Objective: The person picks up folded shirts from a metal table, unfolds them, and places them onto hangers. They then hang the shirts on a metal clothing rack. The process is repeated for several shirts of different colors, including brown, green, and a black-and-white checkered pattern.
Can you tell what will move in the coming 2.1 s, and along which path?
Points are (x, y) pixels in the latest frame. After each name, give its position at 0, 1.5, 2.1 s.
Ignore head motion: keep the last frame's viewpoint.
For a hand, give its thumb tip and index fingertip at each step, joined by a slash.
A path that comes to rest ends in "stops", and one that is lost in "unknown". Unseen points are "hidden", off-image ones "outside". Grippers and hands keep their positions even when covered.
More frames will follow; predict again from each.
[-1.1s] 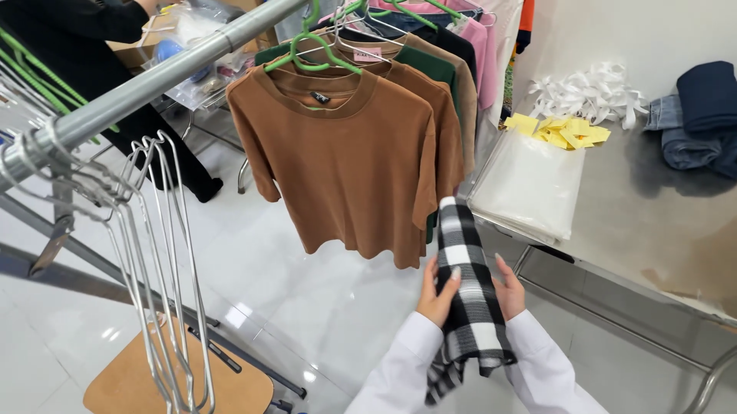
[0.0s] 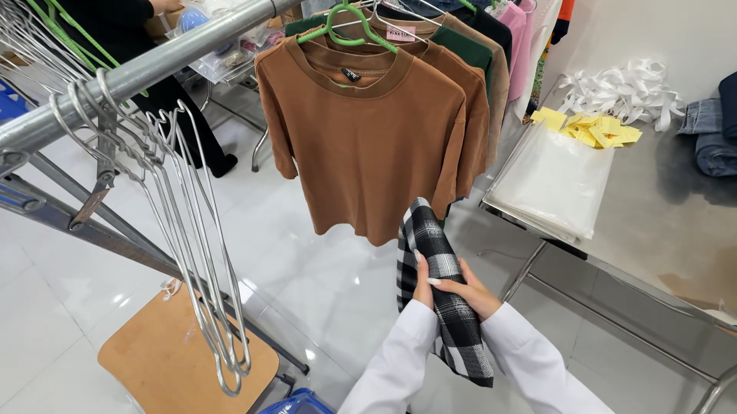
left hand: (426, 253)/(433, 256) (458, 257)/(458, 263) (443, 250)/(445, 256)
right hand: (432, 287)/(440, 265) (448, 300)/(450, 272) (458, 285)/(458, 265)

